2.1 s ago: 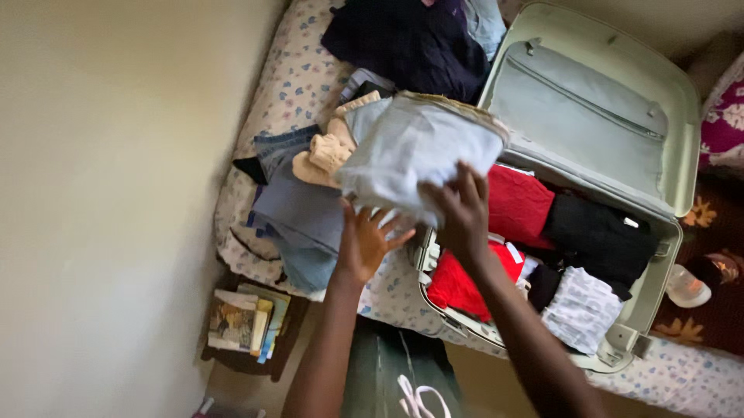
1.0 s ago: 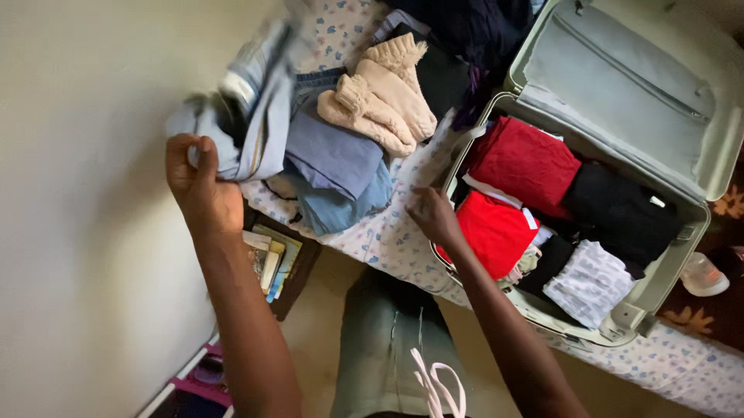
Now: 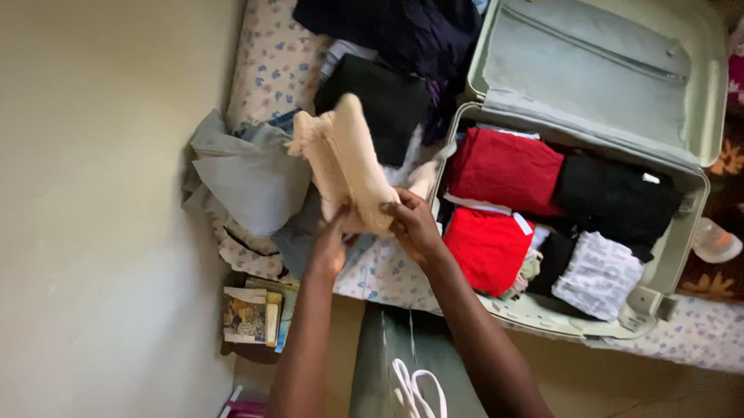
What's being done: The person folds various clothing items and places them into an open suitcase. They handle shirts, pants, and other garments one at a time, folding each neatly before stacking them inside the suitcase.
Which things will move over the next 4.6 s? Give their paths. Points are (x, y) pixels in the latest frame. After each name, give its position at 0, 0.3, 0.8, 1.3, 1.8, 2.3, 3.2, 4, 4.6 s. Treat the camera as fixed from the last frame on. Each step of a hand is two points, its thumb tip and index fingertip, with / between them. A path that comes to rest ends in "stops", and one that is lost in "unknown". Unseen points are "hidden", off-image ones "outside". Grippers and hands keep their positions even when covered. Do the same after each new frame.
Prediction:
cream knitted sock: (324, 166) (309, 174) (362, 273) (607, 417) outside (648, 358) (549, 242) (556, 247) (556, 247)
cream knitted sock: (363, 163) (418, 165) (452, 232) (567, 251) (472, 168) (472, 168) (472, 168) (472, 168) (463, 226)
left hand: (344, 203)/(344, 204) (287, 223)/(312, 207) (329, 279)/(319, 247) outside/(563, 392) outside (604, 359)/(573, 301) (497, 316)/(482, 289) (493, 311)/(482, 290) (444, 283)/(440, 267)
right hand: (384, 206)/(379, 194) (426, 220)/(423, 212) (479, 278)/(468, 250) outside outside/(603, 354) (649, 380)/(620, 322) (507, 276)/(531, 255) (502, 209)/(509, 200) (478, 245)/(470, 218)

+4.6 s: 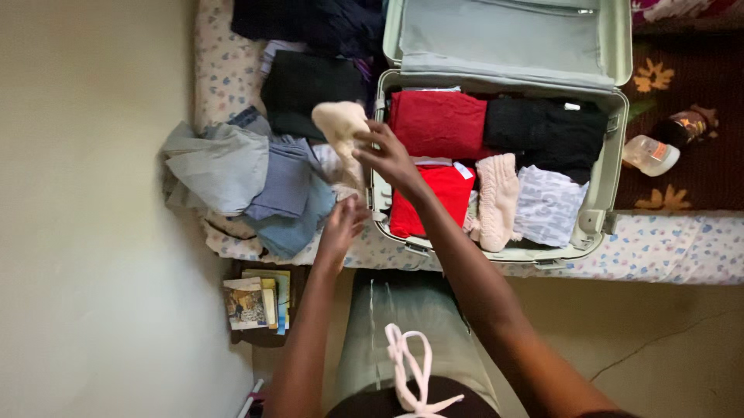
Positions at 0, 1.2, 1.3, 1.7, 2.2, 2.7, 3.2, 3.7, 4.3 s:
cream knitted sock: (344, 142) (474, 252) (485, 251) (455, 223) (465, 182) (469, 193) (458, 188) (449, 198) (459, 192)
left hand: (350, 199)/(359, 197) (460, 270)/(460, 238) (461, 278)/(465, 247) (460, 254)/(456, 207) (438, 238)/(425, 217) (435, 238)/(427, 221) (461, 245)/(461, 220) (450, 252)/(452, 235) (423, 238)/(433, 212)
right hand: (357, 153)/(356, 139) (467, 303)/(517, 220) (472, 301)/(514, 220) (441, 274)/(453, 217) (464, 199)/(462, 185) (467, 192)/(485, 184) (461, 173)/(456, 155) (456, 186)/(445, 167) (440, 225)/(458, 188)

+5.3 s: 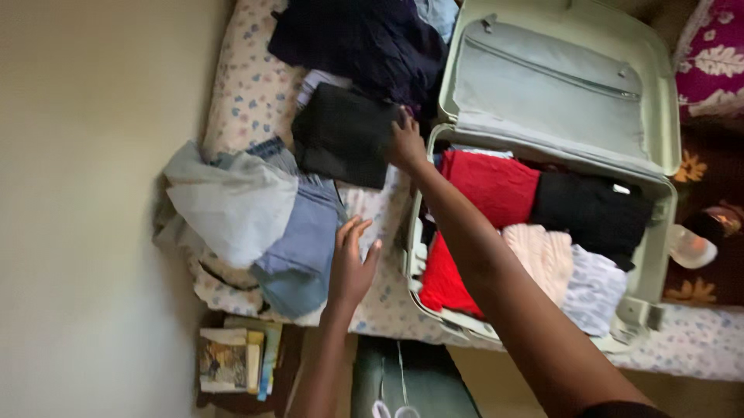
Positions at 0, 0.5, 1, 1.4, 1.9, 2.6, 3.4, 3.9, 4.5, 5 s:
dark purple underwear: (393, 56) (376, 60) (488, 230) outside outside outside outside outside outside outside
left hand: (377, 243)/(368, 221) (370, 223)/(360, 200) (417, 182)/(391, 154) (493, 329)/(516, 324) (515, 340)/(503, 296) outside/(658, 388) (533, 375)/(555, 376) (605, 370)/(598, 345) (616, 341)/(577, 319) outside/(676, 416)
right hand: (380, 147)/(389, 119) (368, 114)/(376, 98) (606, 175)/(552, 87) outside outside (603, 416)/(632, 391) outside/(691, 416) outside (604, 366)/(601, 355) (520, 231)/(512, 225)

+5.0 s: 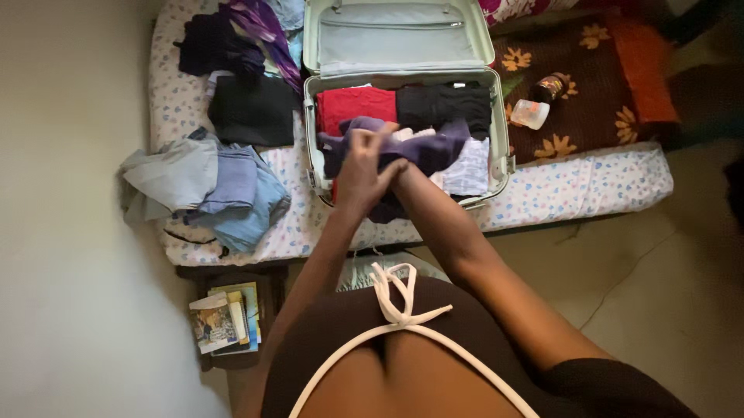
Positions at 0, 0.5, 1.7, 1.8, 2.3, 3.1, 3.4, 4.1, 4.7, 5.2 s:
dark purple underwear: (401, 153) (373, 141) (364, 156) (362, 146) (378, 145) (356, 141) (407, 103) (366, 166) (369, 170) (377, 154)
left hand: (400, 158)/(387, 132) (386, 163)/(381, 147) (308, 142)/(333, 139) (334, 133)/(355, 116) (339, 127)/(340, 129) (331, 122)/(341, 110) (351, 208)/(343, 192) (343, 130)/(380, 140) (360, 156)/(371, 136) (307, 136)/(317, 122)
right hand: (347, 116)/(341, 114) (356, 113)/(349, 113) (406, 133)/(415, 115) (382, 151)/(385, 133) (444, 85)/(440, 87) (405, 149)/(395, 119) (447, 69)/(447, 44) (402, 150)/(398, 155) (377, 153)/(384, 133) (426, 109)/(437, 95)

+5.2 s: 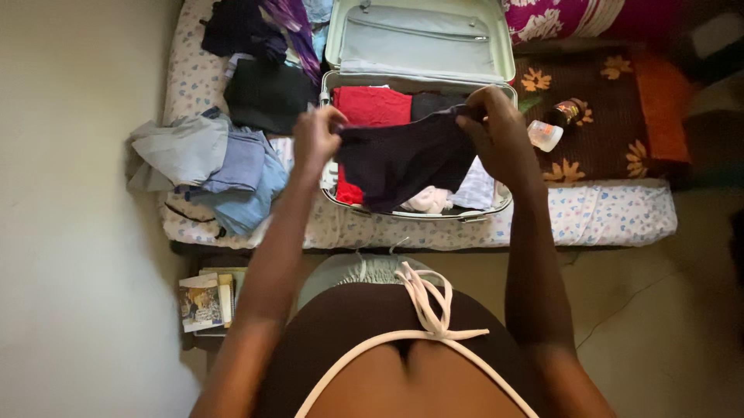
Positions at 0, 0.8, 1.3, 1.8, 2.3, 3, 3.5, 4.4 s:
dark purple underwear: (401, 158) (398, 148) (411, 143) (402, 107) (400, 122) (386, 142) (386, 166) (359, 151)
left hand: (331, 132)/(344, 120) (330, 84)/(332, 79) (324, 95)/(340, 63) (309, 22)/(304, 27) (319, 66)/(303, 62) (302, 90)/(301, 98) (368, 113)/(377, 109) (359, 152)/(368, 128)
right hand: (459, 120)/(472, 107) (444, 133)/(465, 106) (476, 126)/(506, 96) (506, 94)/(509, 82) (480, 99)/(485, 92) (478, 110)/(470, 115) (374, 116)/(381, 98) (418, 94)/(409, 86)

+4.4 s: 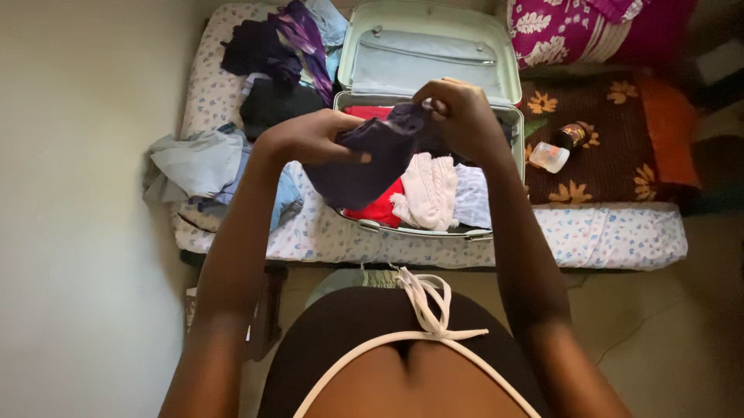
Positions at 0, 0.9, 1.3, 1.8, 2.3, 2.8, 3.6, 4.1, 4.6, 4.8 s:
dark purple underwear: (366, 160) (376, 190) (372, 164) (392, 181) (393, 182) (397, 175) (366, 164) (386, 165) (398, 172) (372, 195)
left hand: (366, 161)/(375, 138) (361, 163)/(376, 159) (366, 158)/(349, 125) (368, 168)/(361, 158) (365, 174)/(372, 166) (370, 166)/(367, 148) (340, 158)/(366, 155) (357, 198)/(366, 196) (339, 211)/(343, 209) (336, 219)/(337, 218)
right hand: (424, 107)/(415, 100) (409, 161)/(399, 149) (397, 184)/(405, 141) (422, 161)/(429, 141) (426, 177)/(424, 155) (425, 180)/(434, 155) (428, 146)/(435, 139) (405, 156)/(397, 151) (409, 162)/(415, 158) (389, 198)/(410, 189)

